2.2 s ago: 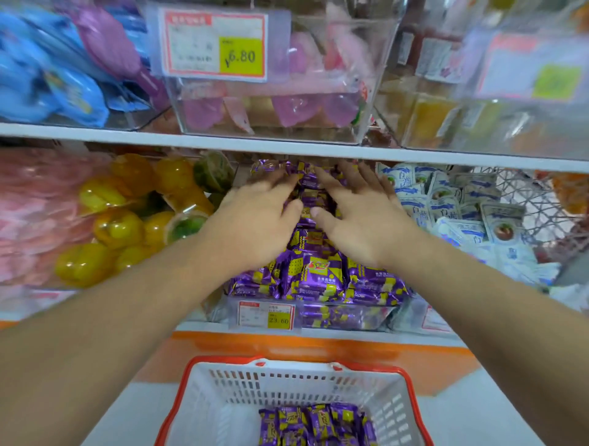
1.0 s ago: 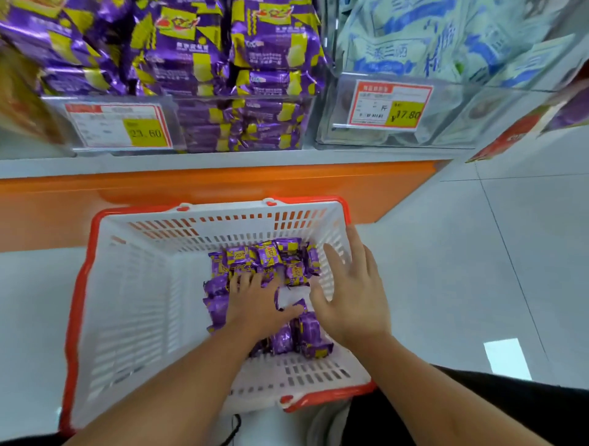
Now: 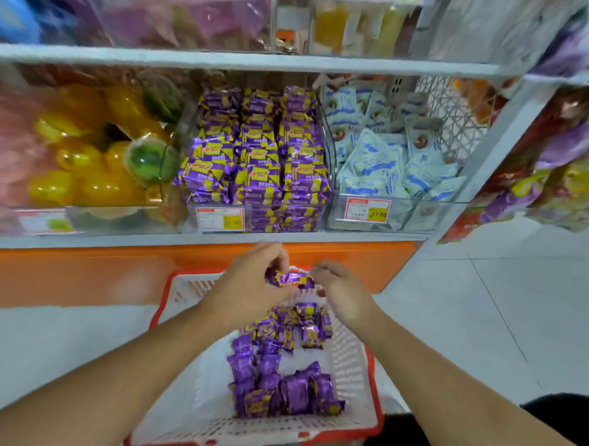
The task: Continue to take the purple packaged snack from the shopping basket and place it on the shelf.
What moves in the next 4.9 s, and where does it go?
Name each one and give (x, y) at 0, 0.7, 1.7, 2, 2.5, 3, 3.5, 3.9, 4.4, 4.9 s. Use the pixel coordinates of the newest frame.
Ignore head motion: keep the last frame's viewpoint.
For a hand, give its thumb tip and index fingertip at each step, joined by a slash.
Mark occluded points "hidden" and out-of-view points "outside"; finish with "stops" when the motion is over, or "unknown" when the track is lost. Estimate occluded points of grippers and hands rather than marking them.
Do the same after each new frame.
purple and yellow snack packet: (290, 278) (264, 212) (302, 129) (299, 121) (302, 117) stops
purple and yellow snack packet: hidden hidden hidden hidden hidden hidden hidden hidden (257, 317) (247, 310)
left hand: (297, 293)/(283, 274) (252, 210)/(245, 188) (297, 116)/(292, 110) (284, 119)/(287, 113) (294, 119)/(298, 100) (296, 119)/(296, 107) (213, 262)/(224, 249) (194, 329)/(169, 305) (206, 329)/(171, 307) (199, 313)/(185, 309)
right hand: (309, 273)/(307, 274) (263, 212)/(268, 170) (308, 131)/(307, 111) (313, 126)/(315, 109) (313, 126)/(304, 102) (306, 124)/(305, 112) (249, 269)/(244, 263) (244, 338)/(248, 318) (248, 328)/(251, 312) (252, 312)/(243, 304)

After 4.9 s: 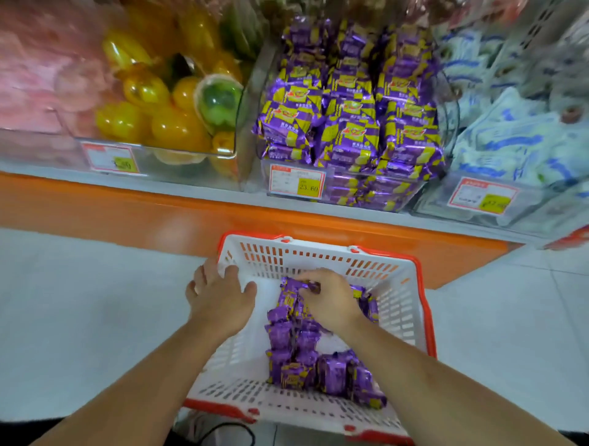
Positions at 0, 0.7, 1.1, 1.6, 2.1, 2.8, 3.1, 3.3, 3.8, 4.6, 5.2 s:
purple and yellow snack packet: (302, 286) (335, 171) (348, 195) (333, 152) (363, 68) (366, 56) (362, 58) (359, 59) (352, 62) stops
left hand: (252, 279)/(236, 272) (324, 181)/(325, 175) (361, 205)/(352, 179) (352, 150)/(311, 123) (364, 72)/(369, 23) (372, 80)/(378, 57) (381, 79)/(374, 66) (382, 79)/(377, 56) (296, 198)/(294, 169) (263, 302)/(235, 268) (258, 292)/(243, 279)
right hand: (305, 288)/(295, 277) (345, 203)/(364, 148) (378, 165)/(352, 139) (354, 178)/(367, 130) (377, 93)/(385, 45) (405, 88)/(407, 58) (399, 84)/(405, 53) (395, 81)/(403, 53) (368, 175)/(370, 149) (256, 344)/(272, 320) (279, 303)/(303, 300)

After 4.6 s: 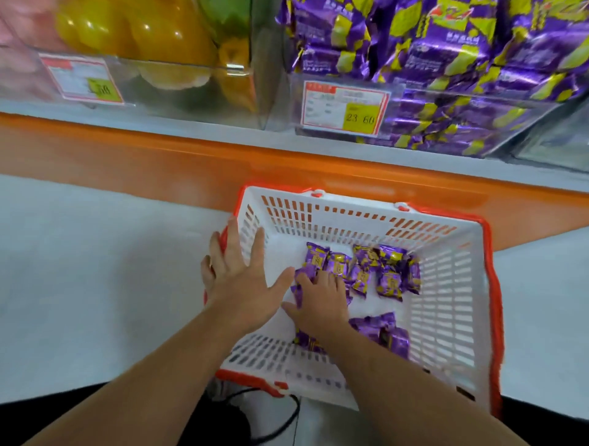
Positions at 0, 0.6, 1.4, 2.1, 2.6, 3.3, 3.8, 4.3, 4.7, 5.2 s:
purple and yellow snack packet: hidden (323, 266) (460, 111) outside outside outside outside stops
left hand: (291, 265)/(257, 225) (285, 256)/(267, 238) (488, 121)/(494, 31) outside outside outside (353, 86)/(342, 29) (271, 259)/(255, 212) (290, 280)/(265, 238) (295, 279)/(266, 238)
right hand: (283, 305)/(300, 279) (311, 269)/(340, 266) (460, 155)/(475, 51) outside outside outside (425, 84)/(427, 8) (339, 294)/(342, 256) (311, 327)/(306, 297) (320, 342)/(310, 330)

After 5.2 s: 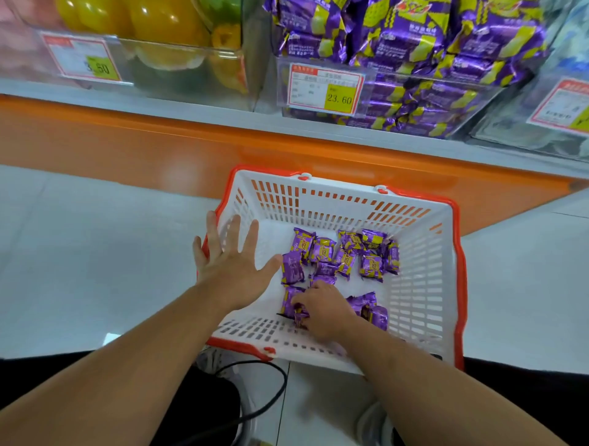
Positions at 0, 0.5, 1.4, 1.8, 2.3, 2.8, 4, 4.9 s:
purple and yellow snack packet: (302, 315) (310, 205) outside outside outside outside outside outside
left hand: (282, 254)/(255, 219) (294, 174)/(287, 194) outside outside outside outside (272, 237)/(250, 200) (286, 244)/(255, 210)
right hand: (305, 319)/(296, 308) (313, 218)/(300, 180) (422, 72)/outside outside outside outside (327, 270)/(331, 244) (331, 276)/(332, 261)

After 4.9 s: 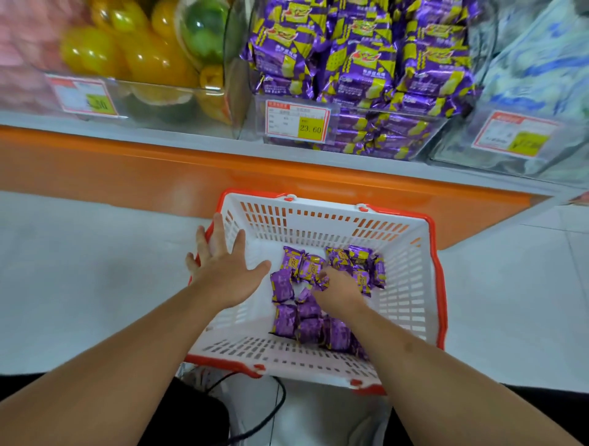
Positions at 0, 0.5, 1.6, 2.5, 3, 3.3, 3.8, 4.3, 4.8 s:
purple and yellow snack packet: (308, 295) (309, 292) (380, 78) outside outside stops
purple and yellow snack packet: (282, 285) (282, 285) (282, 285) (282, 285) (282, 285) (282, 285) (282, 285) (276, 282) (288, 264)
left hand: (271, 260)/(241, 228) (276, 265)/(245, 232) (392, 93)/(384, 38) outside outside (397, 13)/outside (239, 256)/(220, 215) (257, 259)/(217, 216) (256, 255)/(219, 213)
right hand: (317, 290)/(319, 276) (296, 304)/(309, 300) (387, 114)/(390, 44) (435, 2)/outside outside (444, 9)/outside (315, 261)/(310, 241) (269, 305)/(266, 278) (276, 283)/(271, 256)

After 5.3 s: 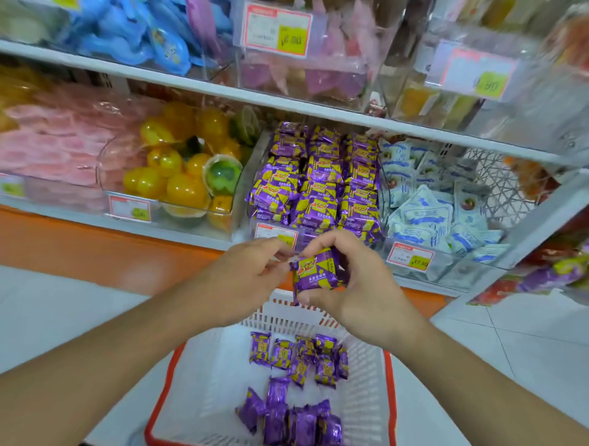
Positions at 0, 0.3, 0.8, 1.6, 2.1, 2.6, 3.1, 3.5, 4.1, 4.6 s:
purple and yellow snack packet: (315, 273) (319, 246) (315, 207) (295, 162) (286, 163) stops
purple and yellow snack packet: (250, 409) (250, 409) (250, 409) (250, 409) (250, 409) (250, 409) (250, 409) (242, 412) (265, 319) (315, 258)
left hand: (286, 260)/(296, 257) (319, 245)/(319, 230) (324, 217)/(323, 182) (294, 173)/(294, 154) (310, 177)/(300, 149) (302, 201)/(300, 176) (224, 324)/(216, 290) (226, 342)/(205, 310) (254, 292)/(250, 299) (309, 282)/(310, 238)
right hand: (297, 300)/(307, 255) (312, 270)/(318, 221) (311, 227)/(320, 191) (324, 183)/(324, 158) (322, 180)/(323, 155) (331, 200)/(328, 178) (277, 355)/(272, 330) (237, 416)/(236, 393) (259, 337)/(254, 299) (318, 286)/(319, 209)

